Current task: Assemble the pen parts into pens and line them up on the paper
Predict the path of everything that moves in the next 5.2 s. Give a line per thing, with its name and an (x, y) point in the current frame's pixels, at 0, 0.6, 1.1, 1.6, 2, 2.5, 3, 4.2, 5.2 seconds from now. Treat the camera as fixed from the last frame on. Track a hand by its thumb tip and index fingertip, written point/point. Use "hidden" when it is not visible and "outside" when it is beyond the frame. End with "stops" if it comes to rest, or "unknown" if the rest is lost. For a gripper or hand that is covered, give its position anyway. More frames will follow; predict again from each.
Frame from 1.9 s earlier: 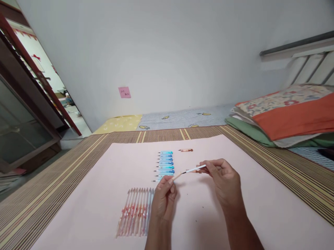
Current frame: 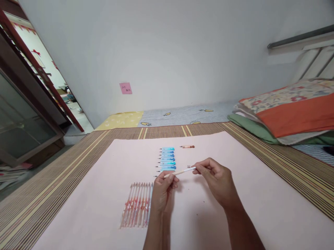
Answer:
peach lower pen barrel: (172, 175) (173, 177) (180, 179) (172, 173) (174, 175) (178, 175) (183, 175) (185, 180) (185, 179)
white pen refill: (188, 169) (186, 175) (183, 169) (173, 164) (177, 166) (187, 168) (189, 170) hidden hidden
upper pen barrel with brown bear top: (198, 167) (198, 167) (196, 169) (195, 171) (199, 161) (202, 163) (201, 164) (194, 163) (190, 162)
left hand: (173, 174)/(174, 176) (177, 177)/(177, 177) (185, 182)/(183, 184) (175, 175)/(176, 175) (176, 174)/(179, 176) (179, 176)/(182, 173) (182, 179)/(185, 174) (186, 179)/(189, 185) (190, 180)/(185, 184)
right hand: (196, 165)/(196, 168) (194, 170)/(183, 172) (192, 163)/(185, 167) (197, 172)/(194, 173) (202, 162)/(201, 163) (202, 163)/(202, 164) (199, 162)/(197, 163) (188, 171)/(186, 172) (185, 170)/(183, 172)

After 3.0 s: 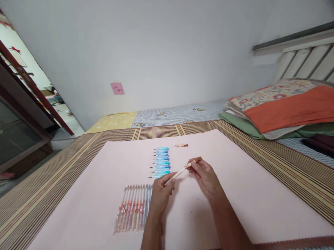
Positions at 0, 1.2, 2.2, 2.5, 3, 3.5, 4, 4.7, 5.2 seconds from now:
peach lower pen barrel: (176, 174) (178, 179) (178, 178) (178, 178) (175, 182) (191, 212) outside hidden outside
upper pen barrel with brown bear top: (193, 162) (186, 162) (183, 161) (183, 161) (184, 162) (201, 176) (241, 249) outside outside
left hand: (175, 178)/(178, 174) (179, 179)/(182, 184) (183, 179)/(179, 183) (183, 179)/(180, 183) (179, 178)/(177, 183) (189, 201)/(202, 216) outside unknown
right hand: (192, 161)/(190, 162) (181, 171)/(179, 172) (179, 169)/(177, 172) (180, 168)/(178, 170) (176, 168)/(182, 175) (195, 188)/(194, 192) outside outside/(244, 233) outside/(230, 202)

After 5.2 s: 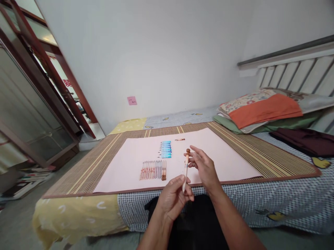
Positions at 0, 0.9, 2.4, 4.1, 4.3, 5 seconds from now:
peach lower pen barrel: (185, 182) (183, 179) (168, 165) stops
upper pen barrel with brown bear top: (187, 159) (193, 168) (167, 175) stops
upper pen barrel with brown bear top: (181, 140) (181, 140) (181, 140) (180, 139) (180, 141) (185, 158)
left hand: (184, 175)/(189, 181) (185, 181)/(183, 186) (167, 189)/(169, 183) unknown
right hand: (193, 151)/(190, 146) (194, 162)/(194, 158) (170, 172)/(169, 169) (182, 140)/(180, 139) (179, 142)/(180, 140) (186, 157)/(185, 159)

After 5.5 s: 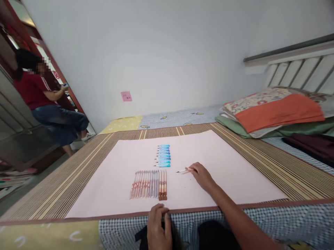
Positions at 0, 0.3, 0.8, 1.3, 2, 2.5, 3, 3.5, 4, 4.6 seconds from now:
upper pen barrel with brown bear top: (190, 169) (201, 169) (201, 171) hidden hidden hidden hidden (207, 181) stops
peach lower pen barrel: (185, 172) (185, 172) (185, 172) (185, 172) (178, 180) (173, 206) (172, 204) (172, 207) (175, 208) (177, 211)
white pen refill: (181, 172) (181, 172) (181, 172) (181, 172) (181, 172) (182, 167) (181, 167) (196, 186) (195, 198) (198, 200)
left hand: (164, 214)/(167, 211) (163, 215)/(166, 212) (162, 215)/(165, 211) (161, 215)/(165, 212) (166, 201)/(167, 196) (171, 215)/(170, 209) (170, 210)/(170, 207) (170, 209)/(171, 211) (172, 210)/(172, 214) (173, 212)/(174, 217)
right hand: (192, 169)/(189, 171) (202, 169)/(199, 171) (202, 171)/(199, 169) (192, 172)/(189, 172) (187, 177)/(182, 179) (184, 171)/(182, 172) (183, 167)/(183, 166) (204, 184)/(201, 183) (201, 191)/(201, 198) (203, 194)/(203, 201)

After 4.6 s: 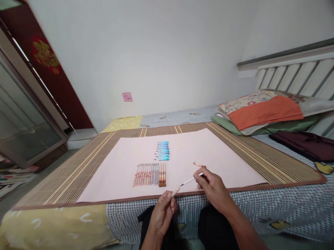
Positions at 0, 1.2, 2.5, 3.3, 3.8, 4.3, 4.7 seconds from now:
upper pen barrel with brown bear top: (199, 165) (199, 165) (199, 165) (198, 172) (195, 182) (192, 173) (188, 152)
peach lower pen barrel: (174, 193) (178, 200) (176, 195) (177, 194) (176, 194) (175, 188) (168, 161)
white pen refill: (191, 180) (183, 188) (179, 185) (181, 184) (182, 186) (182, 182) (177, 157)
left hand: (171, 194)/(172, 198) (176, 197)/(182, 204) (174, 196)/(177, 198) (175, 195)/(176, 197) (175, 195)/(174, 199) (174, 186)/(173, 191) (173, 158)/(171, 161)
right hand: (195, 175)/(195, 181) (185, 179)/(182, 181) (185, 171)/(181, 171) (196, 171)/(196, 172) (192, 183)/(192, 182) (191, 174)/(190, 175) (185, 153)/(184, 154)

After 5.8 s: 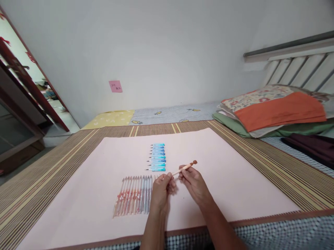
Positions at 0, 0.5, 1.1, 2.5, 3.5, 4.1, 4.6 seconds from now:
peach lower pen barrel: (169, 177) (176, 179) (178, 176) (179, 179) (171, 173) (165, 172) (166, 172)
left hand: (172, 172)/(173, 180) (174, 173)/(177, 186) (179, 175)/(176, 183) (178, 175)/(183, 184) (174, 171)/(174, 170) (170, 171)/(169, 169) (169, 170)/(169, 170)
right hand: (182, 170)/(180, 168) (183, 170)/(181, 169) (185, 168)/(181, 167) (184, 169)/(180, 169) (188, 166)/(181, 170) (193, 164)/(183, 166) (195, 163)/(181, 166)

